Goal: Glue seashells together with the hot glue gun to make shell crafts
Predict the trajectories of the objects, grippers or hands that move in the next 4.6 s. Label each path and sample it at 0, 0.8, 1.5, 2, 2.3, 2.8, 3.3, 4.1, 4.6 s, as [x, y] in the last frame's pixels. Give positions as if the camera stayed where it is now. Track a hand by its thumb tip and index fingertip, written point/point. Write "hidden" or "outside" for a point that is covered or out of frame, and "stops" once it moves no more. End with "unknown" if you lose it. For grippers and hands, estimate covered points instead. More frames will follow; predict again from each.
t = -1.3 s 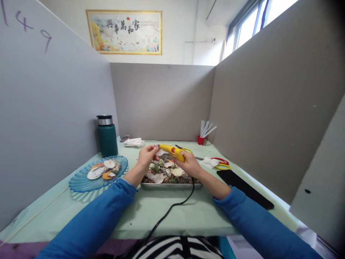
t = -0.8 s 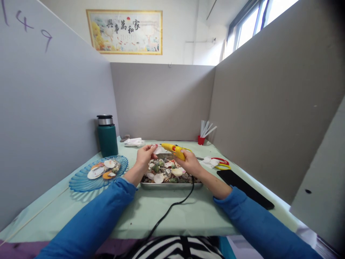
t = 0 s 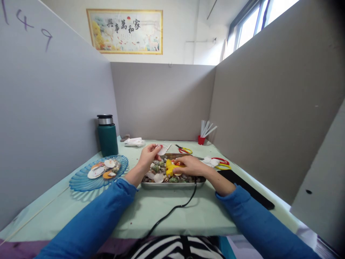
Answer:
white seashell craft piece: [162, 150] [169, 156] [168, 157] [168, 157] [170, 159] [171, 158] [170, 159] stops
left hand: [164, 147]/[160, 149] [167, 149]/[171, 153] [167, 149]/[172, 153] [167, 149]/[171, 156] [169, 152]/[172, 155] [172, 155]/[172, 154] [172, 155]/[172, 156] stops
right hand: [174, 170]/[174, 164] [175, 155]/[176, 160] [174, 157]/[175, 161] stops

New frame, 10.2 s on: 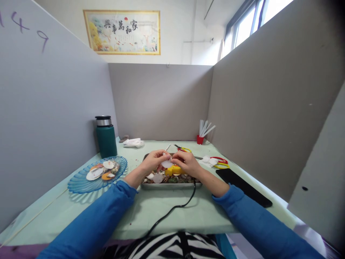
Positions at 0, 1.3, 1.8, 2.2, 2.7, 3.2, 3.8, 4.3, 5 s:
yellow hot glue gun: [174, 170] [174, 170] [174, 170] [174, 170] [175, 165] [180, 158] [177, 160] stops
white seashell craft piece: [167, 163] [170, 162] [169, 161] [168, 162] [163, 154] [163, 155] [169, 162] stops
left hand: [171, 156]/[170, 159] [172, 156]/[171, 156] [170, 155]/[170, 157] [170, 154]/[168, 156] [164, 148]/[161, 151] [164, 149]/[161, 151] [172, 157]/[170, 155] stops
right hand: [172, 160]/[173, 162] [173, 158]/[173, 158] [173, 159]/[173, 157] [172, 160]/[173, 159] [177, 170]/[183, 167] [181, 164]/[189, 162] [173, 159]/[174, 160] [173, 159]/[172, 156] [173, 158]/[173, 157]

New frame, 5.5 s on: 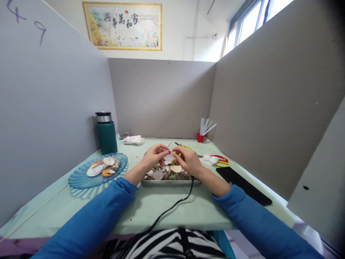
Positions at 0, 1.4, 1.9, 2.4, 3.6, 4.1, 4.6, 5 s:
left hand: [171, 152]/[169, 151] [172, 155]/[170, 154] [173, 155]/[171, 151] [172, 155]/[170, 155] [170, 154]/[172, 150] [172, 156]/[174, 150] [173, 157]/[172, 151] [174, 160]/[170, 147]

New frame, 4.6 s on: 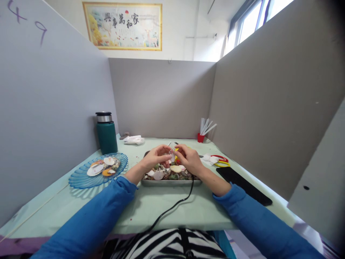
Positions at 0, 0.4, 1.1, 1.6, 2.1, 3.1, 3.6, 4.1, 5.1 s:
right hand: [175, 152]/[174, 149] [173, 154]/[173, 158] stops

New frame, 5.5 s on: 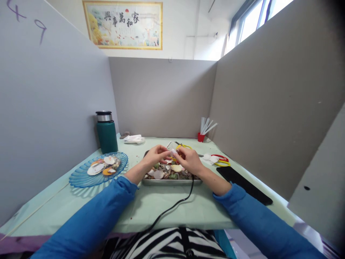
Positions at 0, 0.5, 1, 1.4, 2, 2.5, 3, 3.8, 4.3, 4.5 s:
right hand: [174, 154]/[178, 158] [172, 159]/[171, 156] [175, 154]/[175, 154] [175, 154]/[175, 155] [175, 153]/[175, 154] [175, 154]/[174, 153] [174, 155]/[174, 155] [176, 153]/[174, 152] stops

